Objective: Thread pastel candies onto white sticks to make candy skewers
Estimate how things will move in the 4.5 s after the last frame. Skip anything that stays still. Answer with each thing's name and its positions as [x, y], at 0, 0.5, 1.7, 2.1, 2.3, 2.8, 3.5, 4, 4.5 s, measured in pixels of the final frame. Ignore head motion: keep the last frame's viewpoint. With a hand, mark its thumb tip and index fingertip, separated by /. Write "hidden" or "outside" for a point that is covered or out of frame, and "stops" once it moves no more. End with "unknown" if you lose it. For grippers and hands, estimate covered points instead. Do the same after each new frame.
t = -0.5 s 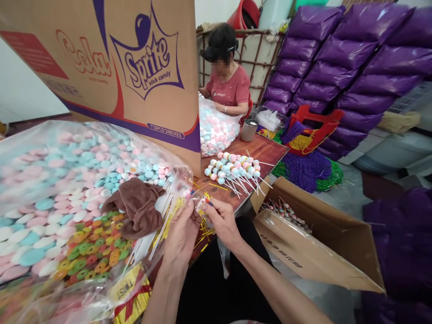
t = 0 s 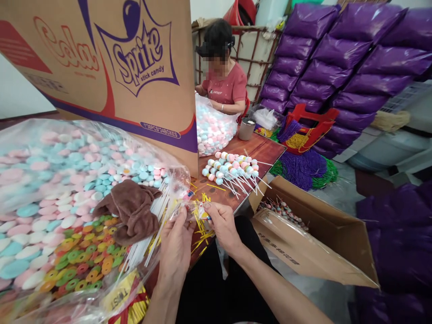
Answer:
clear printed candy wrapper: [192, 210] [180, 219] [178, 217] [181, 222] [181, 220] [170, 219] [170, 221] [177, 225] [182, 223]
pastel candy skewer: hidden hidden [196, 193] [205, 190] [204, 189] [202, 214] [205, 228] [196, 230] [188, 226]
left hand: [187, 206]/[186, 205] [183, 212]/[180, 213] [178, 214]/[179, 211] [169, 218]/[176, 220] [173, 217]/[175, 220] [159, 215]/[160, 218] [162, 211]/[163, 214] [171, 215]/[175, 220] [181, 216]/[190, 218]
right hand: [205, 203]/[209, 220] [204, 205]/[210, 224] [194, 219]/[199, 225] [200, 213]/[206, 231] [200, 212]/[209, 230] [226, 228]/[224, 241] [234, 237]/[234, 245] [220, 238]/[219, 246] [206, 240]/[206, 252]

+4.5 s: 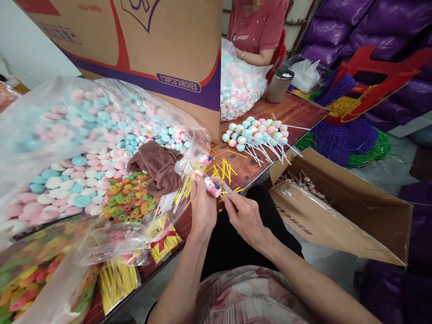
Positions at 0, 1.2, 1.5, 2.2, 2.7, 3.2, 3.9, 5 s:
clear printed candy wrapper: [202, 180] [182, 176] [163, 181] [177, 175] [183, 165] [183, 162] [198, 161] [205, 164]
pastel candy skewer: [208, 184] [182, 177] [163, 182] [177, 176] [183, 166] [183, 163] [198, 162] [205, 165]
gold twist tie: hidden hidden hidden hidden hidden [209, 163] [193, 176] [207, 183]
left hand: [201, 173]/[209, 176] [202, 192]/[206, 193] [177, 198]/[177, 191] [185, 189]/[183, 197] [190, 180]/[183, 183] [192, 177]/[186, 179] [201, 175]/[197, 182] [208, 183]/[206, 182]
right hand: [225, 197]/[224, 207] [205, 196]/[208, 211] [193, 210]/[198, 227] [220, 173]/[219, 175] [214, 171]/[213, 172] [213, 165]/[217, 174] [203, 177]/[207, 181] [209, 183]/[214, 187]

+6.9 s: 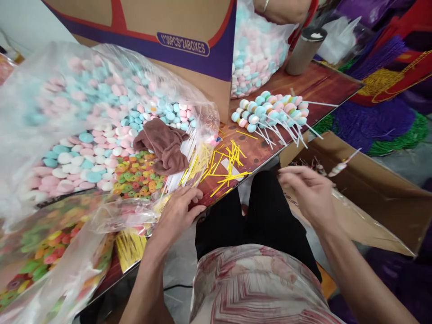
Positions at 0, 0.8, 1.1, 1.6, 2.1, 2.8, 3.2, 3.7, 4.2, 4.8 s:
loose pile of gold twist ties: [225, 167] [221, 166] [212, 159] [219, 154] stops
left hand: [202, 203]/[203, 200] [215, 195]/[214, 198] [210, 175]/[209, 180] [194, 160]/[197, 155] [207, 137]/[206, 134] [199, 130]/[202, 130] [167, 143]/[162, 140] [159, 138]/[162, 149] [210, 137]/[211, 136] [205, 133]/[205, 137]
right hand: [287, 174]/[282, 171] [226, 186]/[227, 181] [216, 170]/[219, 168] [239, 155]/[240, 155] [235, 150]/[231, 155] [236, 153]/[231, 158] [231, 151]/[227, 156] [213, 138]/[212, 136] [214, 142]/[214, 141] [217, 137]/[217, 136]

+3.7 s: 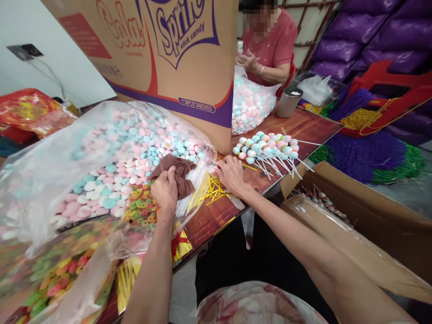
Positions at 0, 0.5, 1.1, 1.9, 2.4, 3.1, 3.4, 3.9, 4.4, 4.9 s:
clear printed candy wrapper: hidden hidden [216, 169] [223, 169] [237, 183] [226, 182] [212, 180] stops
pastel candy skewer: hidden hidden hidden hidden hidden hidden hidden [258, 148] [247, 177] [247, 185]
left hand: [172, 169]/[173, 178] [215, 168]/[216, 167] [211, 165]/[212, 168] [214, 174]/[220, 184] [239, 178]/[237, 177] [222, 177]/[222, 176] [214, 174]/[211, 175] [204, 176]/[206, 177] [202, 176]/[204, 178] [206, 176]/[204, 182]
right hand: [218, 169]/[217, 167] [219, 172]/[219, 171] [222, 169]/[221, 167] [232, 167]/[231, 174] [244, 183]/[246, 190] [243, 177]/[250, 198] [252, 158]/[259, 176] [272, 154]/[267, 159] [278, 186]/[274, 189] [280, 187]/[278, 196]

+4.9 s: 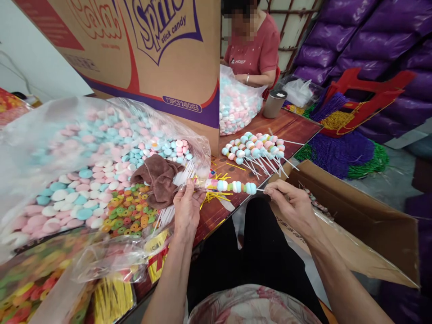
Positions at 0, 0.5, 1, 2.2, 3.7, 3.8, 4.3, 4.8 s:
clear printed candy wrapper: [200, 184] [198, 185] [201, 186] [200, 190] [197, 194] [194, 194] [197, 196] [203, 194]
pastel candy skewer: [236, 186] [234, 188] [242, 184] [236, 194] [229, 199] [227, 201] [224, 202] [219, 202]
left hand: [194, 179]/[192, 185] [195, 179]/[195, 186] [193, 178]/[193, 186] [194, 180]/[196, 185] [188, 186]/[193, 188] [185, 188]/[192, 190] [190, 188]/[198, 188] [203, 186]/[208, 189]
right hand: [269, 187]/[267, 197] [270, 194]/[266, 198] [277, 197]/[273, 198] [270, 203]/[266, 204] [258, 209]/[257, 216] [255, 210]/[255, 218] [250, 214]/[252, 224] [242, 221]/[239, 227]

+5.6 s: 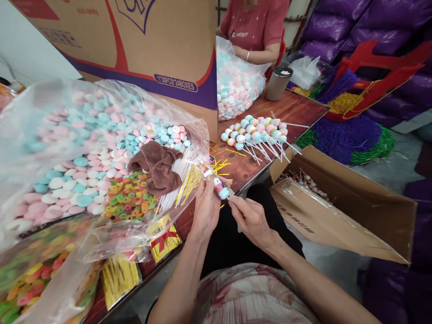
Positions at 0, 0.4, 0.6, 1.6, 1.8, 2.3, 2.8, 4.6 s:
clear printed candy wrapper: [209, 176] [212, 170] [213, 184] [212, 180] [204, 177] [198, 171] [191, 174] [213, 164]
pastel candy skewer: [216, 183] [215, 175] [217, 188] [214, 182] [206, 180] [199, 172] [191, 175] [213, 165]
left hand: [213, 173]/[218, 178] [222, 176]/[227, 179] [212, 171]/[217, 175] [219, 175]/[217, 177] [209, 171]/[211, 175] [221, 181]/[230, 185] [218, 186]/[221, 183] unknown
right hand: [233, 205]/[227, 204] [229, 198]/[221, 198] [229, 199]/[224, 205] [225, 193]/[228, 205] [227, 207]/[227, 218] [223, 195]/[226, 207] [219, 183]/[224, 202] [219, 188]/[220, 194]

